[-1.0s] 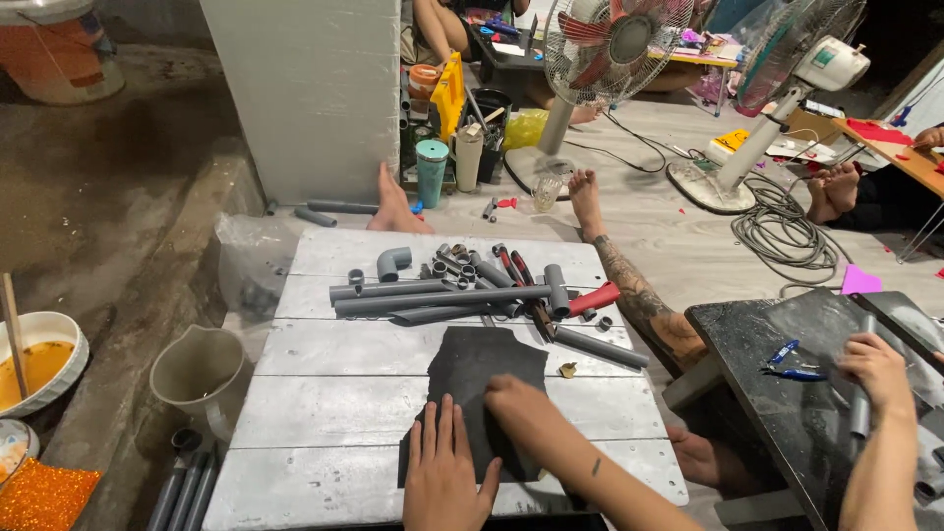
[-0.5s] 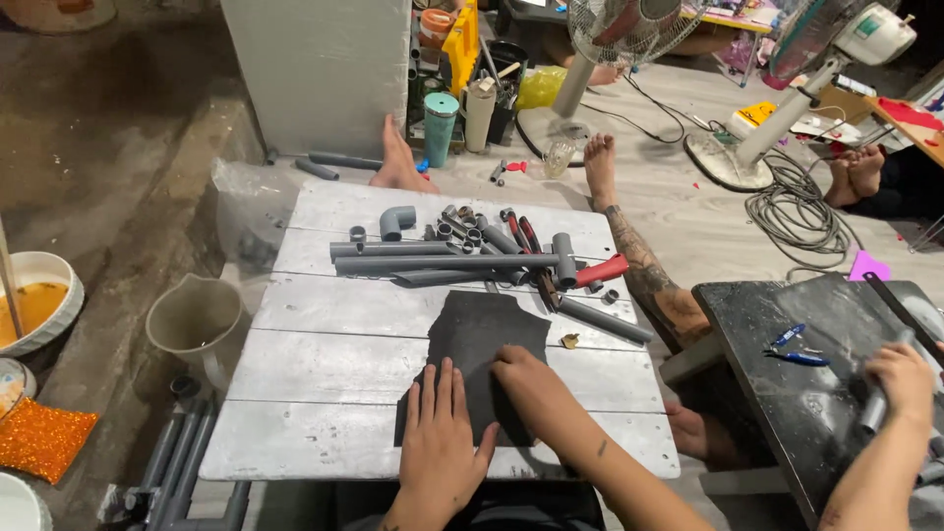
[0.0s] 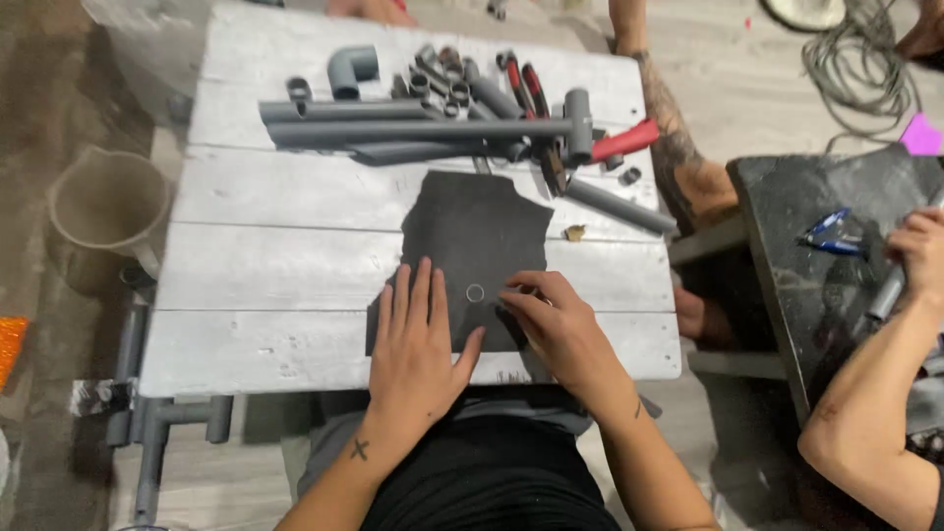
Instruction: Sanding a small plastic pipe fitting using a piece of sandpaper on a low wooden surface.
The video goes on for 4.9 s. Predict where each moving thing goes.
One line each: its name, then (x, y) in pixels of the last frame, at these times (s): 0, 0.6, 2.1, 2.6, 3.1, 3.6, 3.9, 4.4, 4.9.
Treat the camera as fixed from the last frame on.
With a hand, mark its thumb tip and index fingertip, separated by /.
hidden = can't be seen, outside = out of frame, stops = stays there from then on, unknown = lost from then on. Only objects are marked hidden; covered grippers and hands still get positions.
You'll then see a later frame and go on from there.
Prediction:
small gray plastic pipe ring: (475, 294) (477, 306) (514, 365) (511, 368) (513, 371) (505, 375) stops
left hand: (483, 330)/(440, 275) (471, 330)/(454, 284) (509, 361)/(507, 355) (508, 376)/(499, 367) (490, 374)/(496, 359) (499, 377)/(492, 373) (494, 375)/(495, 372) (492, 377)/(483, 369) (496, 380)/(487, 379)
right hand: (510, 305)/(498, 296) (484, 308)/(487, 304) (520, 364)/(515, 364) (516, 363)/(516, 368) (519, 362)/(519, 374) (513, 370)/(514, 370) (513, 367)/(510, 370) stops

